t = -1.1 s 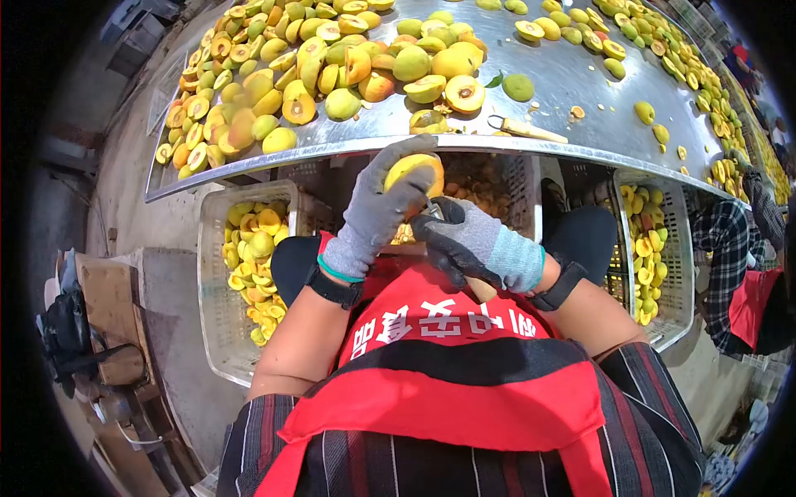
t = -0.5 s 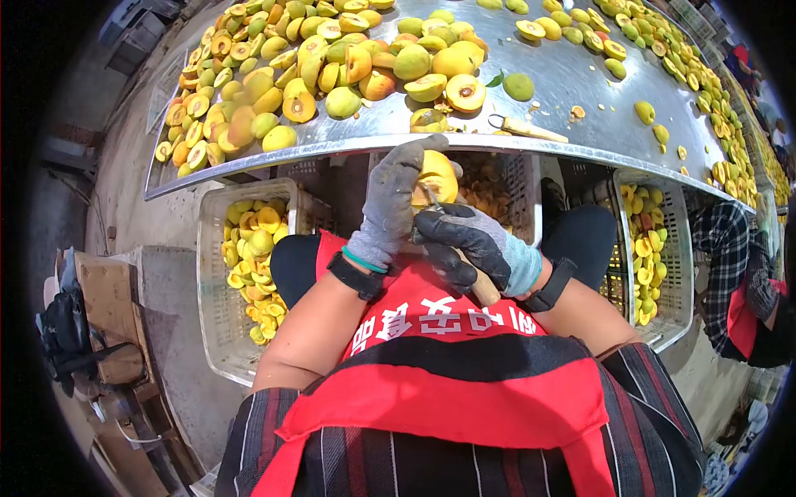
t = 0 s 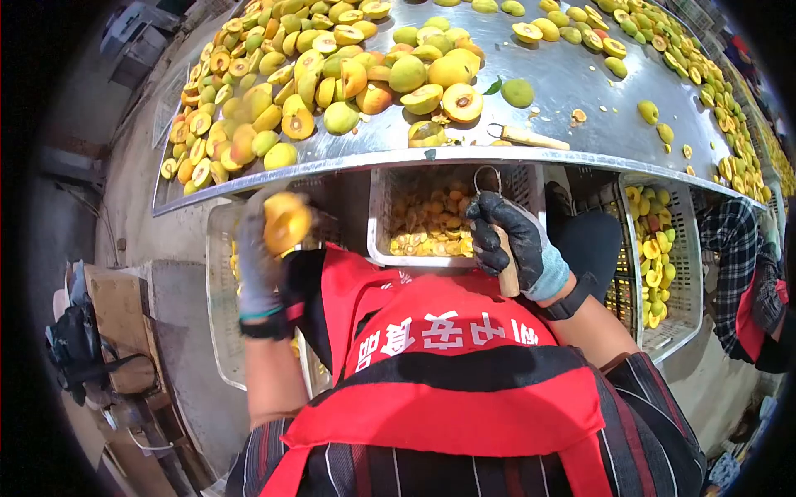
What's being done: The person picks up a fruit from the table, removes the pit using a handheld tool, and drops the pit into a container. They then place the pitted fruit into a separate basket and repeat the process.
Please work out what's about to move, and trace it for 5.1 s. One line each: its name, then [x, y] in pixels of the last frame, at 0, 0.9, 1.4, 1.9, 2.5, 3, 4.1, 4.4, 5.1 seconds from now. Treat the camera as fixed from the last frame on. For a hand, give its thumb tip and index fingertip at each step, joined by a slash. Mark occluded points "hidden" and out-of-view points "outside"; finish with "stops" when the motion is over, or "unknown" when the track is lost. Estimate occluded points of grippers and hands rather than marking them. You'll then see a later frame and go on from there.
wooden-handled pitting tool: [499, 232] [469, 220] [426, 223] [431, 249] [487, 170] [449, 211] [423, 234] [431, 248] [441, 267]
green-yellow peach half: [341, 117] [347, 129] [383, 179] [389, 186] [352, 175] [359, 195] [371, 206] [377, 203] [396, 202]
left hand: [256, 205]/[278, 187] [312, 127]/[349, 102] [341, 164]/[380, 139] [386, 179]/[393, 160] [305, 154]/[364, 139] [318, 167]/[387, 156] [375, 198]/[392, 181] [380, 191]/[390, 171] [403, 186]/[421, 181]
right hand: [495, 198]/[474, 215] [446, 205]/[446, 214] [409, 218]/[415, 209] [398, 240]/[401, 223] [452, 172]/[463, 158] [428, 222]/[438, 207] [411, 248]/[431, 224] [398, 255]/[408, 230] [407, 257]/[419, 242]

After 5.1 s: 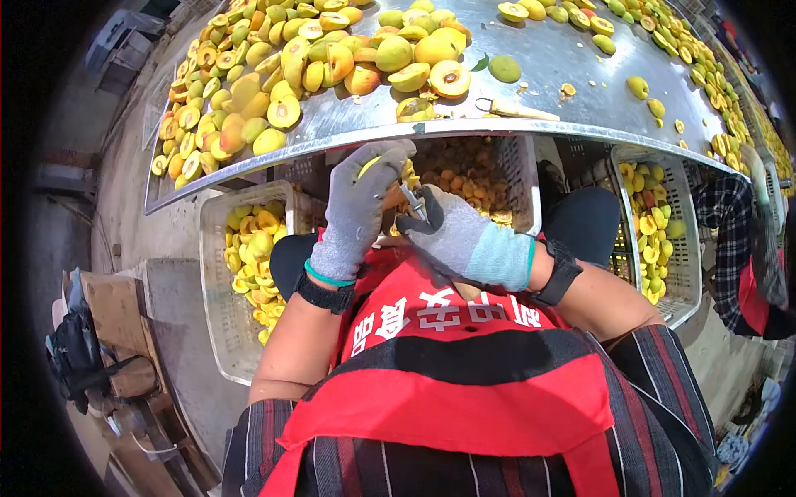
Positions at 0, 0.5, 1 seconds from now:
left hand: [392, 153]/[410, 150] [416, 161]/[425, 159] [412, 157]/[420, 150]
right hand: [399, 226]/[411, 212] [411, 219]/[421, 199] [405, 221]/[413, 215]

